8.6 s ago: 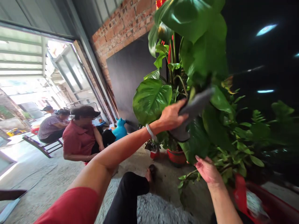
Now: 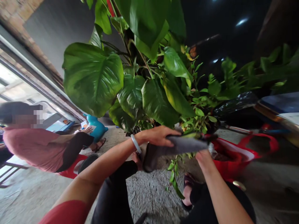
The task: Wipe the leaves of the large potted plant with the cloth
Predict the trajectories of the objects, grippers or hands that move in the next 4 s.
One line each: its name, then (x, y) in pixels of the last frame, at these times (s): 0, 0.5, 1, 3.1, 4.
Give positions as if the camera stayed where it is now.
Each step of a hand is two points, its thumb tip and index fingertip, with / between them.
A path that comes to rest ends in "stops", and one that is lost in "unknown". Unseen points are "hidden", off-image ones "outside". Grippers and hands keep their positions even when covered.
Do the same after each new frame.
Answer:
grey and yellow cloth: (175, 147) (185, 144) (174, 147) (156, 157) hidden
left hand: (174, 147)/(183, 138) (179, 144)/(191, 133) (170, 147)/(180, 138) (150, 154)/(161, 142) unknown

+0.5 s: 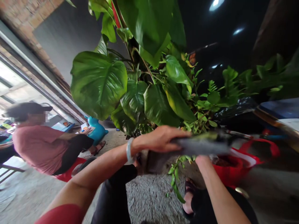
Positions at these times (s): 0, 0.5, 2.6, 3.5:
grey and yellow cloth: (187, 148) (176, 151) (157, 161) hidden
left hand: (181, 149)/(192, 137) (171, 151)/(182, 142) (151, 158)/(163, 146) unknown

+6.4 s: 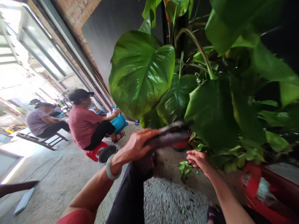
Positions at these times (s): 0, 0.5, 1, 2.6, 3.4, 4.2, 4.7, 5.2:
grey and yellow cloth: (166, 137) (151, 171) (171, 167) (227, 102) (148, 171) (160, 135) (175, 144) (182, 188)
left hand: (154, 141)/(161, 130) (155, 156)/(156, 149) (170, 192)/(164, 173) (204, 110)/(230, 85) (144, 154)/(160, 151) (154, 135)/(163, 130) (175, 138)/(185, 135) unknown
right hand: (187, 156)/(186, 153) (184, 166)/(184, 163) (162, 204)/(181, 168) (195, 223)/(200, 218) outside/(191, 222) (183, 218)/(182, 214) (188, 217)/(186, 213) (181, 200)/(189, 182)

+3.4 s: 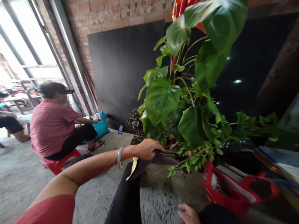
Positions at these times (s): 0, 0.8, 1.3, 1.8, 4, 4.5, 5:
grey and yellow cloth: (156, 159) (157, 138) (168, 145) (171, 179) (169, 167) (156, 169) (161, 169)
left hand: (154, 146)/(165, 145) (153, 138)/(159, 135) (168, 141)/(175, 139) unknown
right hand: (176, 209)/(177, 208) (170, 207)/(170, 205) (173, 207)/(172, 205) (172, 187)/(176, 176) (170, 157)/(172, 156) (162, 156)/(163, 159) (165, 158)/(168, 160)

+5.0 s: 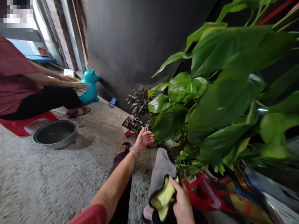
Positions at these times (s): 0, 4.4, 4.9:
grey and yellow cloth: (163, 184) hidden (153, 161)
left hand: (146, 127)/(152, 133) (156, 132)/(159, 133) (155, 134)/(160, 137)

